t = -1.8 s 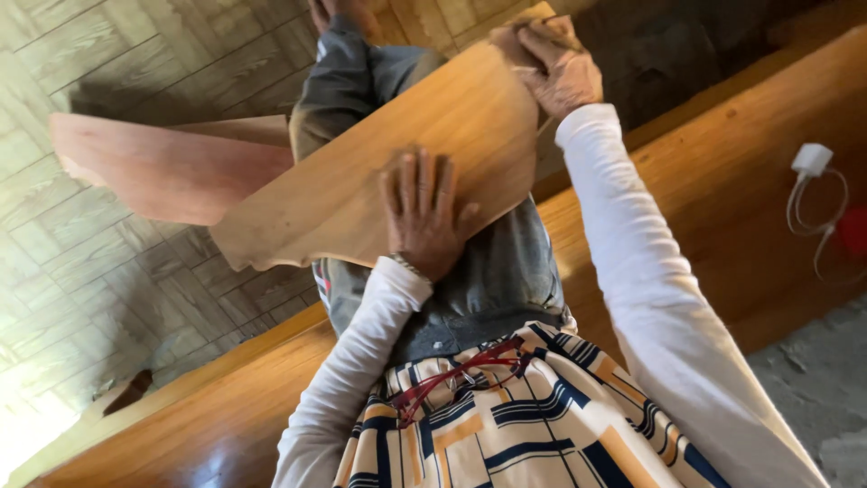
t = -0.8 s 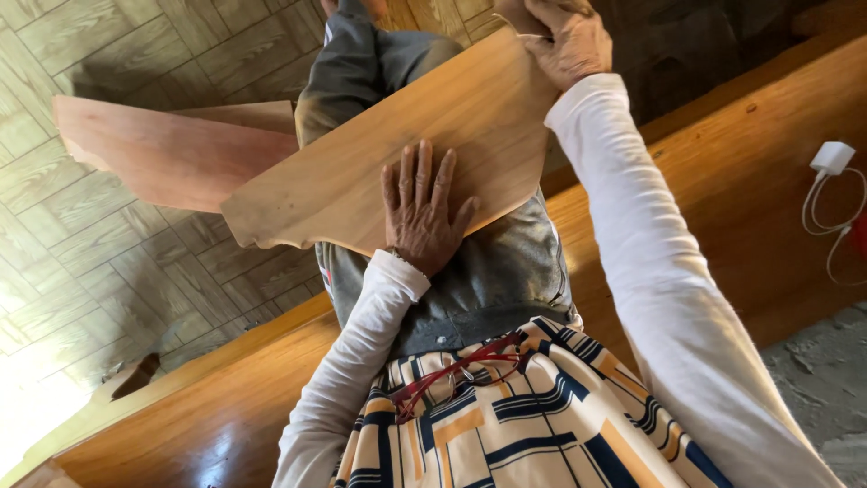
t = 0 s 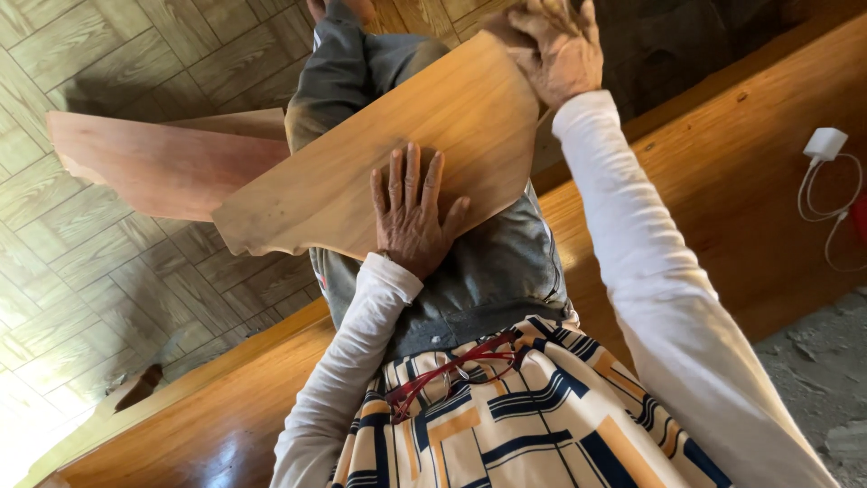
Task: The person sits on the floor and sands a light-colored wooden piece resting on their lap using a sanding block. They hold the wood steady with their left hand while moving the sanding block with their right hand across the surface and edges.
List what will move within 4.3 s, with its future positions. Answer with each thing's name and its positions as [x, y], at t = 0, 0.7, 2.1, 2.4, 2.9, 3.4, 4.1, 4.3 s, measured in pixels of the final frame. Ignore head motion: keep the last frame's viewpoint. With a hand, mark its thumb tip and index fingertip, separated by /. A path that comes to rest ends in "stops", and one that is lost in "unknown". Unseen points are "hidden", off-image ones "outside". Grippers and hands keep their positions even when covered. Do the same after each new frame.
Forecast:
brown sanding block: [515, 27] [535, 6] [483, 36] [482, 36] [483, 38] [483, 36] [433, 73] [386, 123]
left hand: [465, 202]/[436, 157] [464, 198]/[437, 155] [464, 196]/[436, 154] [464, 197]/[436, 154] [464, 197]/[435, 153] [462, 197]/[434, 154] [399, 187]/[359, 151] [375, 188]/[333, 156]
right hand: [504, 47]/[509, 14] [519, 19]/[527, 0] [472, 56]/[474, 18] [470, 58]/[473, 19] [469, 57]/[473, 18] [471, 57]/[475, 18] [432, 105]/[420, 60] [384, 151]/[368, 109]

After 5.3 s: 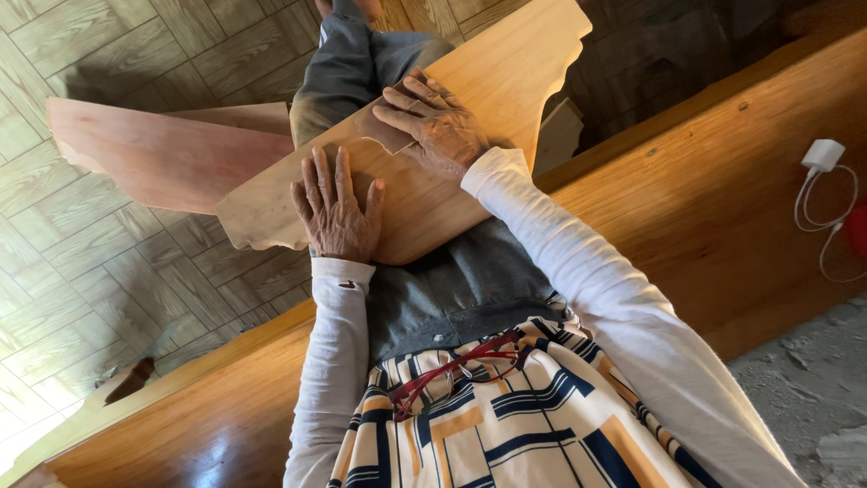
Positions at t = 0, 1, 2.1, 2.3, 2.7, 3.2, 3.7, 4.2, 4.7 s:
brown sanding block: [394, 121] [499, 45] [469, 82] [519, 45] [521, 48] [455, 154] [539, 63] [530, 106] [512, 171]
left hand: [379, 185]/[339, 153] [374, 182]/[338, 153] [368, 179]/[338, 154] [369, 179]/[339, 153] [369, 179]/[339, 152] [371, 181]/[340, 153] [393, 185]/[364, 152] stops
right hand: [399, 145]/[379, 108] [483, 72]/[482, 35] [472, 112]/[449, 85] [509, 80]/[501, 46] [508, 81]/[500, 47] [445, 182]/[427, 160] [524, 97]/[507, 69] [525, 142]/[503, 111] [511, 203]/[485, 187]

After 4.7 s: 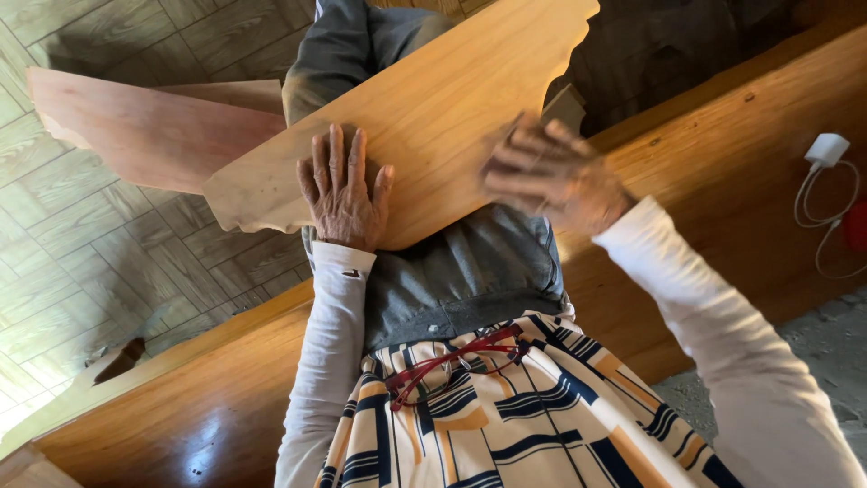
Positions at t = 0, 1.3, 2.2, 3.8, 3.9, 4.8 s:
brown sanding block: [515, 160] [469, 67] [473, 80] [266, 168] [302, 141] [330, 125]
left hand: [390, 170]/[358, 132] [386, 170]/[352, 138] [522, 96]/[496, 48] [314, 169]/[264, 129] [352, 149]/[310, 110] [376, 128]/[339, 85]
right hand: [513, 194]/[487, 176] [459, 100]/[439, 77] [522, 45]/[506, 11] unknown

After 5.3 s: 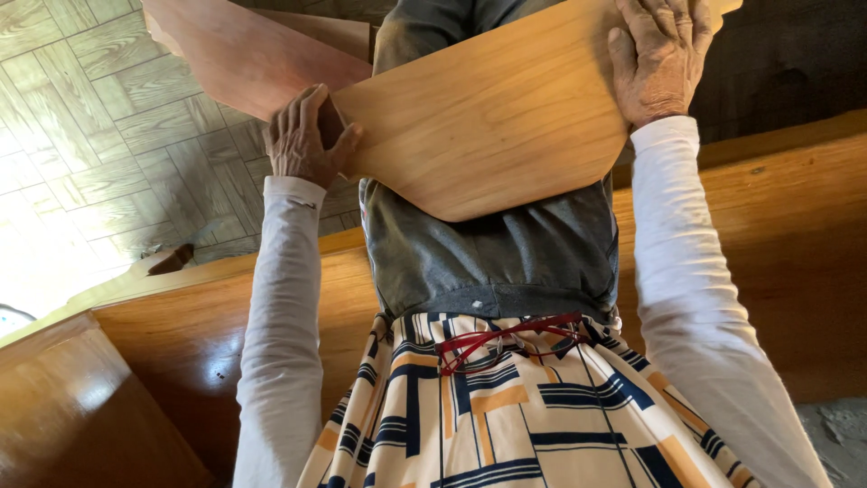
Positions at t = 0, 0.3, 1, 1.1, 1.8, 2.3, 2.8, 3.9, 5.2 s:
brown sanding block: [317, 122] [313, 122] [408, 83] [384, 92] [328, 109] [448, 66] [486, 62] [486, 44] [454, 103]
left hand: [359, 130]/[323, 89] [346, 123]/[299, 86] [442, 89]/[400, 46] [422, 99]/[381, 54] [360, 109]/[326, 75] [496, 77]/[453, 29] [446, 50]/[417, 17] [327, 94]/[321, 104] [205, 105]/[256, 66]
right hand: [616, 27]/outside [620, 28]/outside [627, 27]/[633, 4] [622, 29]/[625, 1] [625, 28]/outside [621, 27]/outside [460, 62]/[460, 11] [448, 63]/[450, 25] [431, 148]/[419, 99]

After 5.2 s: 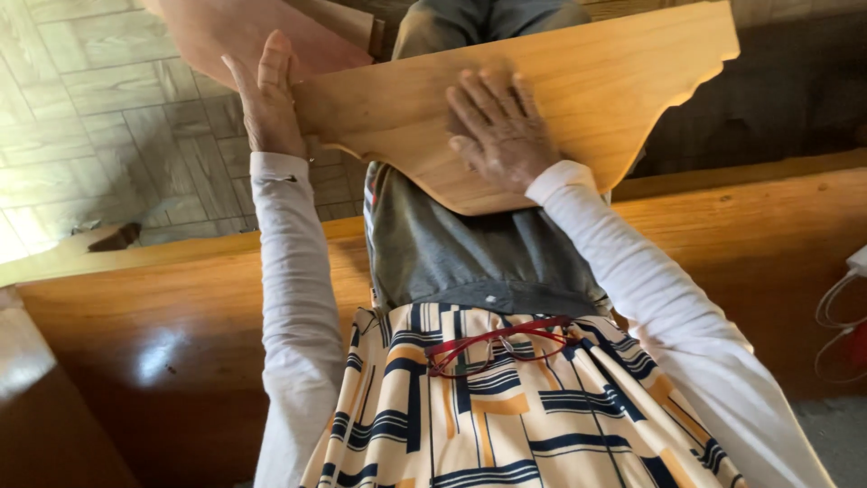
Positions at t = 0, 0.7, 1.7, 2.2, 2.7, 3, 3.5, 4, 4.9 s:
brown sanding block: [485, 100] [316, 109] [689, 66] [593, 60] [508, 55] [363, 81] [340, 118] [532, 60] [637, 79]
left hand: [225, 63]/[280, 32] [208, 52]/[253, 37] [402, 78]/[367, 42] [390, 76]/[358, 45] [268, 102]/[264, 78] [260, 135]/[265, 115] [281, 100]/[275, 79] [465, 94]/[439, 57] [468, 97]/[442, 51]
right hand: [454, 143]/[451, 91] [300, 154]/[283, 103] [649, 81]/[658, 33] [629, 19]/[650, 2] [476, 68]/[485, 19] [329, 106]/[323, 56] [318, 164]/[305, 118] [498, 88]/[499, 38] [601, 111]/[629, 53]

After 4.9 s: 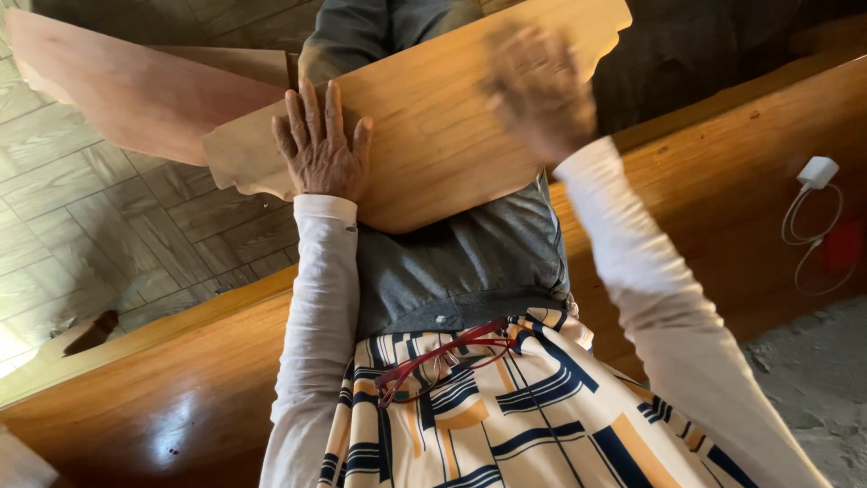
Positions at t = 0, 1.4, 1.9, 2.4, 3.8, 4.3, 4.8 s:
brown sanding block: [523, 65] hidden [442, 38] [227, 144] hidden hidden [335, 110]
left hand: [367, 122]/[329, 83] [258, 118]/[226, 98] [247, 125]/[214, 102] [152, 155]/[139, 117] [281, 125]/[246, 99] [225, 123]/[192, 91] [94, 185]/[125, 143]

